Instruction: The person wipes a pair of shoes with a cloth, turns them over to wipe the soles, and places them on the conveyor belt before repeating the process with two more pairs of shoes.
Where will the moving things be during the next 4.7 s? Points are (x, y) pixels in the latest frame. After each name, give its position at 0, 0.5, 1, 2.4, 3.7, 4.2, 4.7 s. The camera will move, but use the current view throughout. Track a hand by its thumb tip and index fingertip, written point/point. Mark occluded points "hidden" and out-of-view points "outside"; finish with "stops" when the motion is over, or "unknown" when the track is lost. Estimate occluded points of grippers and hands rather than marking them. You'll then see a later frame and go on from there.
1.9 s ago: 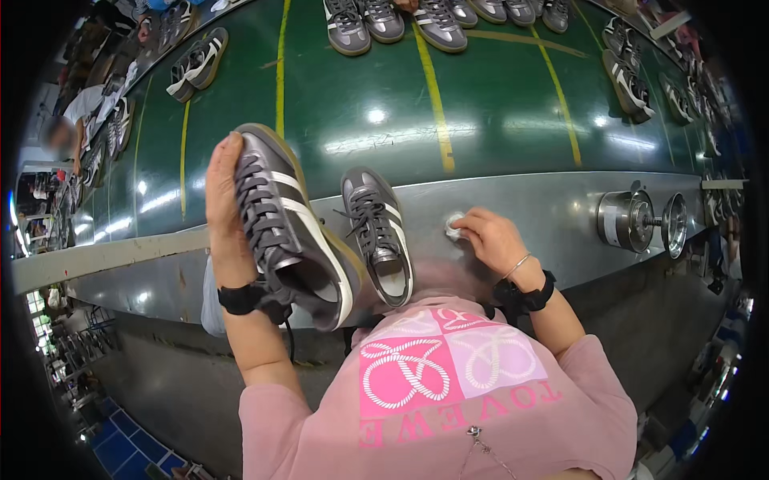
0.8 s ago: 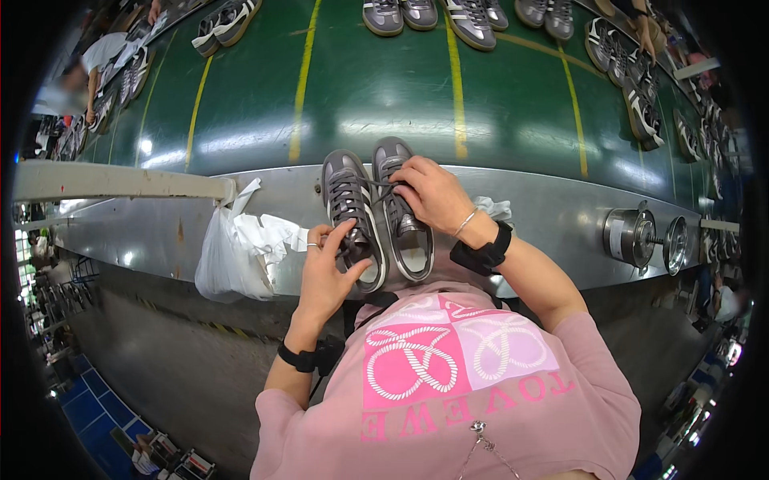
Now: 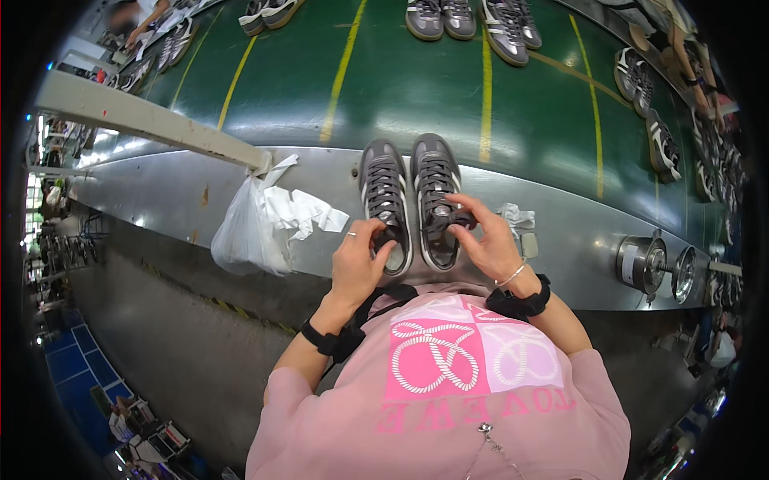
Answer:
grey sneaker with white stripes (first pair, left): (384, 204) (385, 204) (385, 207) (394, 198) (387, 180) (394, 180) (392, 188)
grey sneaker with white stripes (first pair, right): (436, 200) (434, 200) (436, 201) (451, 206) (453, 187) (449, 187) (443, 191)
left hand: (391, 244)/(381, 227) (384, 233)/(378, 223) (383, 244)/(363, 214) (388, 236)/(395, 221) (384, 223)/(366, 176) (387, 229)/(381, 185) (389, 222)/(374, 187)
right hand: (452, 231)/(449, 200) (442, 267)/(436, 249) (454, 247)/(451, 247) (464, 240)/(454, 233) (466, 224)/(479, 171) (454, 227)/(462, 185) (455, 232)/(466, 186)

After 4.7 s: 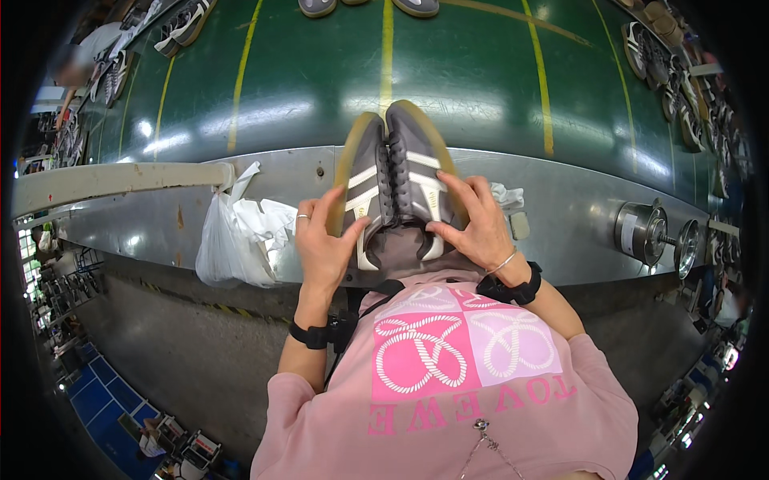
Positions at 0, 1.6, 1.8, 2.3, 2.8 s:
left hand: (364, 223)/(341, 188) (363, 218)/(337, 184) (376, 233)/(345, 178) (347, 229)/(337, 183) (389, 241)/(376, 193)
right hand: (436, 225)/(443, 174) (447, 203)/(446, 175) (442, 207)/(445, 171) (451, 200)/(448, 174) (434, 241)/(434, 238)

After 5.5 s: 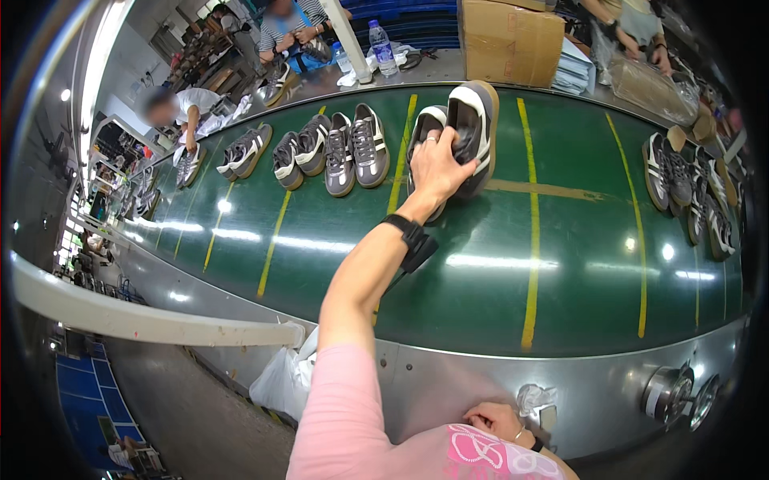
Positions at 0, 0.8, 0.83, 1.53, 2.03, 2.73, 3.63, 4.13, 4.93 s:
grey sneaker with white stripes (second pair, left): (473, 134) (422, 378) (422, 379) (448, 369) stops
grey sneaker with white stripes (second pair, right): (428, 150) (457, 374) (458, 376) (473, 370) (510, 399) (521, 396) (560, 393) (575, 397) (583, 394)
small white cloth: (536, 400) (536, 400) (536, 400) (536, 400) (556, 388) (559, 383) hidden hidden hidden
left hand: (473, 164)/(451, 143) (424, 419)/(438, 418) (427, 419)/(442, 418) (476, 319)/(460, 297) (524, 344)/(507, 319) (518, 328)/(495, 312) (573, 341)/(560, 327) (598, 358)/(593, 346) (599, 354)/(596, 343)
right hand: (472, 418)/(468, 416) (495, 402)/(497, 390) (487, 407)/(491, 392) (503, 421)/(508, 405) (557, 406)/(566, 388) (572, 392)/(571, 382) (526, 390)/(522, 386) (531, 396)/(527, 389) (540, 400)/(539, 397)

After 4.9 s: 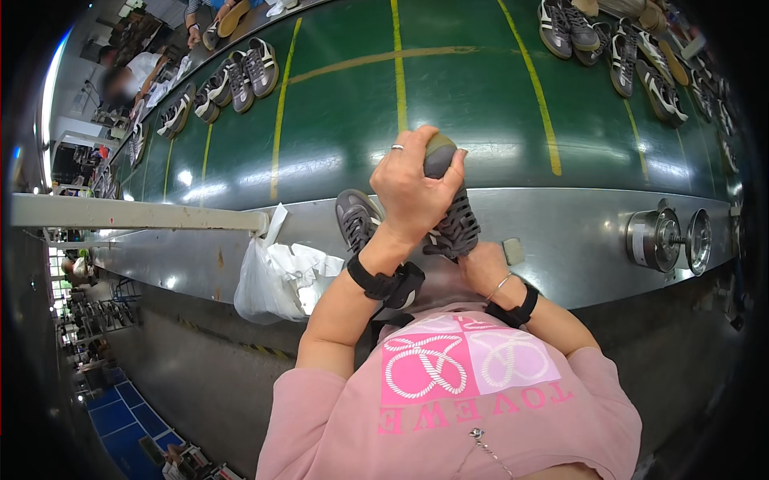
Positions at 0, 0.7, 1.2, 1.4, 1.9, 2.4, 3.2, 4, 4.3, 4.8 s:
grey sneaker with white stripes (second pair, left): (369, 239) (369, 239) (369, 239) (388, 249) (401, 249) (387, 162) (434, 150) (460, 145) (465, 148) (468, 147)
grey sneaker with white stripes (second pair, right): (449, 202) (441, 188) (500, 236) stops
small white cloth: hidden (468, 255) (514, 245) (514, 242) (509, 244) (512, 228) hidden hidden hidden hidden
left hand: (457, 153)/(437, 133) (437, 132)/(418, 115) (414, 188)/(399, 162) (378, 192)/(360, 174) (388, 187)/(380, 180) (347, 97)/(322, 100) (440, 89)/(397, 80) (479, 90)/(431, 73) (488, 96)/(442, 76) (491, 93)/(446, 76)
right hand: (459, 259)/(456, 256) (481, 255)/(469, 251) (524, 240)/(507, 238) (520, 246)/(506, 240) (505, 247)/(502, 230) (510, 233)/(505, 217) (478, 220)/(471, 211) (480, 219)/(472, 212) (502, 228)/(489, 217) (503, 225)/(491, 214)

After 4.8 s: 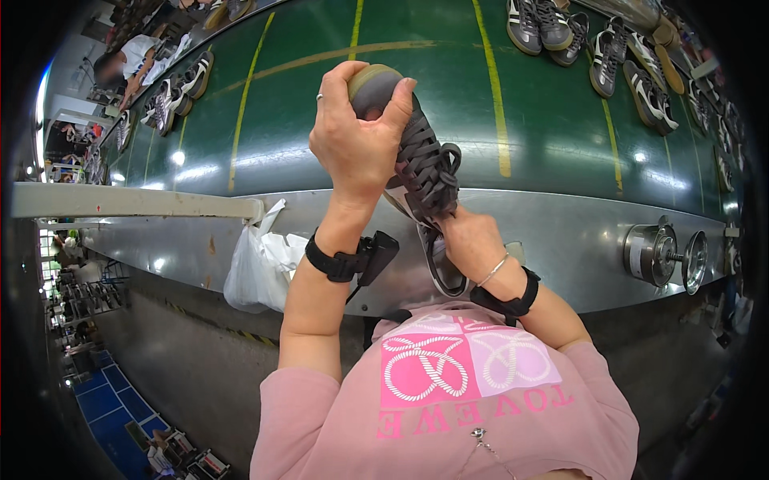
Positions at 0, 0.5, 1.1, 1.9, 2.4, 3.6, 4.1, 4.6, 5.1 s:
grey sneaker with white stripes (second pair, left): (408, 145) (425, 139) (424, 149) (407, 215) (418, 213) (428, 213) (436, 213) (443, 214) (449, 214)
grey sneaker with white stripes (second pair, right): (441, 245) (441, 245) (441, 245) (475, 227) (480, 227) (493, 228) (501, 228) (510, 228) (513, 227)
small white cloth: hidden hidden (491, 233) (576, 231) stops
left hand: (414, 84)/(362, 68) (429, 77)/(377, 59) (406, 76)/(359, 67) (408, 177)/(385, 148) (423, 235)/(393, 192) (416, 202)/(406, 181) (438, 195)/(432, 185) (461, 208)/(451, 195) (428, 228)/(427, 225)
right hand: (450, 231)/(437, 218) (460, 230)/(446, 218) (500, 240)/(490, 231) (486, 268)/(489, 223) (490, 259)/(492, 219) (497, 234)/(496, 211) (506, 240)/(505, 231) (521, 258)/(520, 252) (524, 252)/(527, 233)

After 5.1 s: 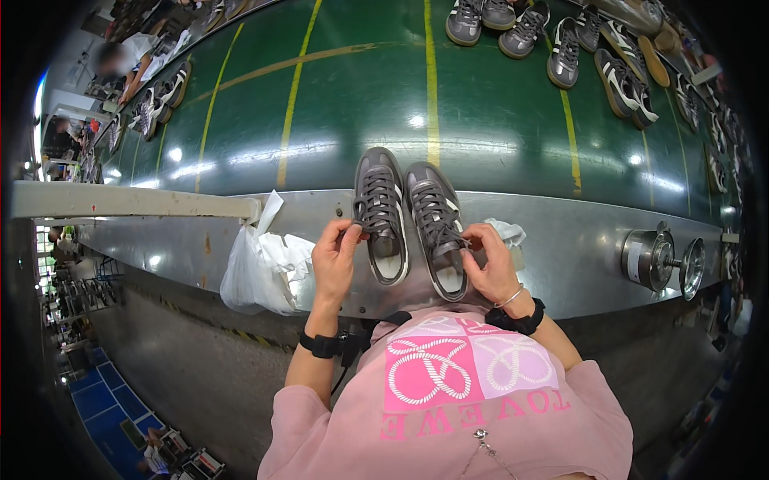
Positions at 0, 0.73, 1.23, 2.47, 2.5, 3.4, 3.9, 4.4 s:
grey sneaker with white stripes (second pair, left): (381, 216) (380, 220) (386, 220) (423, 214) (423, 214) (431, 202) stops
grey sneaker with white stripes (second pair, right): (437, 229) (444, 230) (449, 230) (479, 224) stops
left hand: (358, 230)/(360, 227) (399, 275)/(398, 271) (385, 268)/(372, 246) (401, 246)/(396, 219) (399, 243)/(395, 215) (410, 227)/(402, 196) (412, 227)/(401, 196) (422, 230)/(411, 199)
right hand: (463, 254)/(465, 235) (465, 257)/(467, 223) (469, 258)/(473, 216) (491, 247)/(477, 232) (493, 245)/(479, 232) (510, 220)/(497, 198) (512, 219)/(497, 197) (511, 229)/(492, 204)

